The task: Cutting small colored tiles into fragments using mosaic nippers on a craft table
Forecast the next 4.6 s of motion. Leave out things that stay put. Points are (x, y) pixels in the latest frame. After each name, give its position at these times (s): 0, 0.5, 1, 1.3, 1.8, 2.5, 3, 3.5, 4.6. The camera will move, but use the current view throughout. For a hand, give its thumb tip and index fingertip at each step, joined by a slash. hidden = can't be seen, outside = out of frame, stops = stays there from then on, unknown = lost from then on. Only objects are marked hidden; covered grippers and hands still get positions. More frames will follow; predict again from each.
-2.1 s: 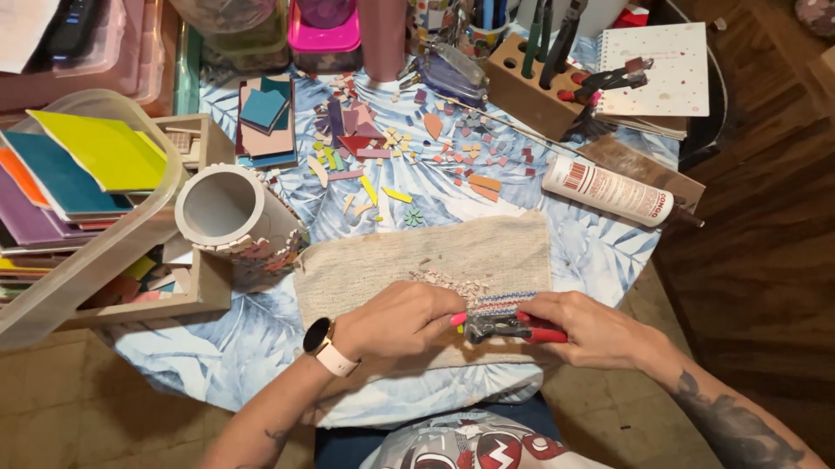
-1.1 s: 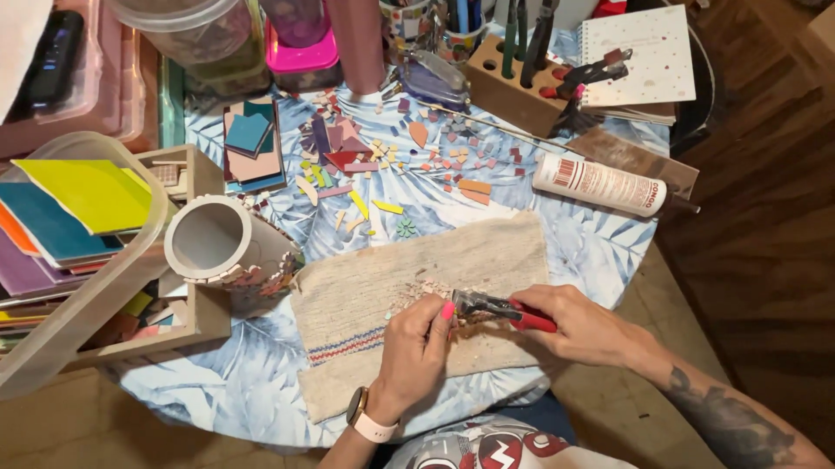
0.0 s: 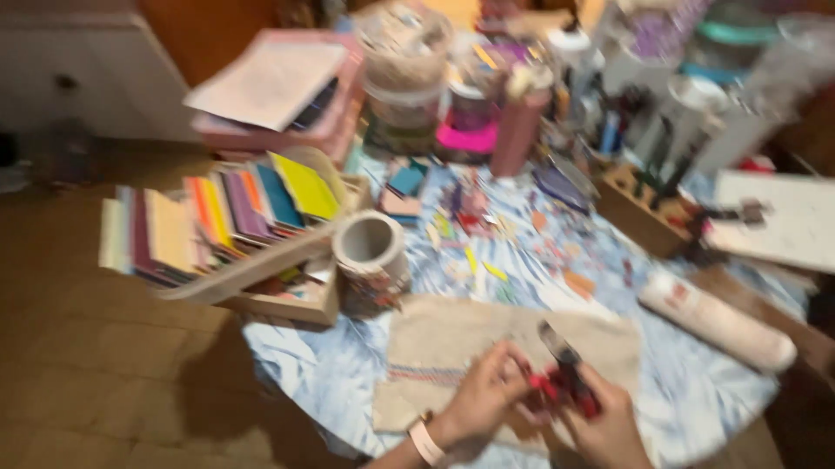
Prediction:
red-handled mosaic nippers: (569, 369) (567, 369) (575, 373) (576, 378) (585, 389) (584, 402) (586, 405) (599, 376) (583, 371)
left hand: (540, 378)/(526, 370) (540, 380)/(530, 367) (543, 381)/(538, 373) (549, 398)/(542, 380) (554, 387)/(548, 412) (540, 361)/(532, 382) (533, 362)/(528, 385) (554, 384)/(549, 404) (553, 382)/(546, 406)
right hand: (552, 397)/(552, 369) (560, 396)/(550, 363) (561, 395)/(557, 362) (564, 398)/(561, 359) (575, 399)/(570, 370) (599, 420)/(591, 407) (602, 433)/(593, 408) (567, 398)/(572, 369) (567, 393)/(560, 367)

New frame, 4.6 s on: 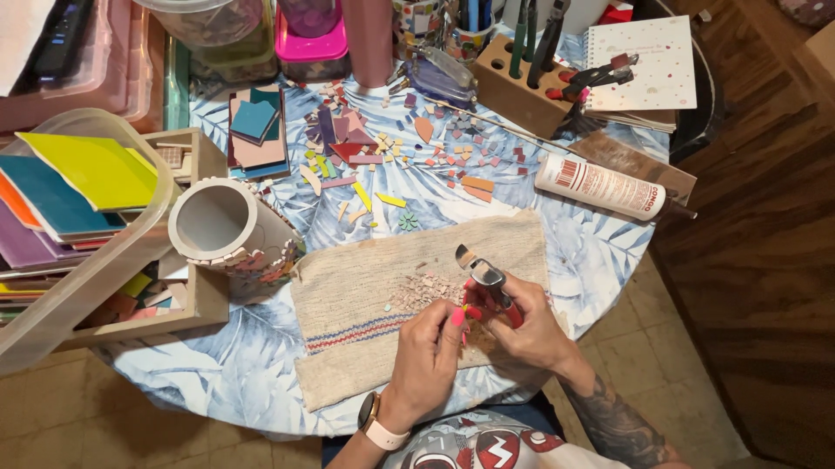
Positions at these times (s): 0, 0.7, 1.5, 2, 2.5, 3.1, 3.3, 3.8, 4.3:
red-handled mosaic nippers: (491, 283) (498, 315) (496, 317) (497, 318) (496, 319) (499, 323) (503, 316) (505, 290) (500, 298)
left hand: (460, 312)/(461, 335) (439, 304)/(445, 322) (437, 306)/(440, 320) (442, 304)/(435, 326) (441, 306)/(441, 330) (443, 308)/(440, 331) (445, 308)/(441, 329) (460, 316)/(453, 344) (463, 312)/(460, 333)
right hand: (481, 310)/(469, 287) (520, 333)/(501, 307) (517, 333)/(502, 315) (516, 335)/(501, 314) (516, 338)/(500, 313) (517, 339)/(505, 327) (514, 337)/(501, 308) (473, 326)/(477, 299) (485, 328)/(474, 299)

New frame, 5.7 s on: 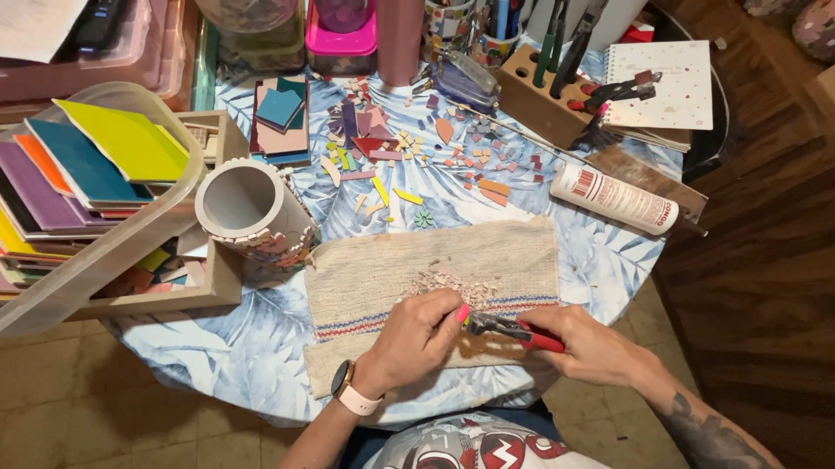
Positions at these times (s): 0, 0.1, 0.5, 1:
right hand: (540, 342)/(526, 345) (529, 343)/(521, 337) (522, 344)/(522, 338) (540, 347)/(519, 335)

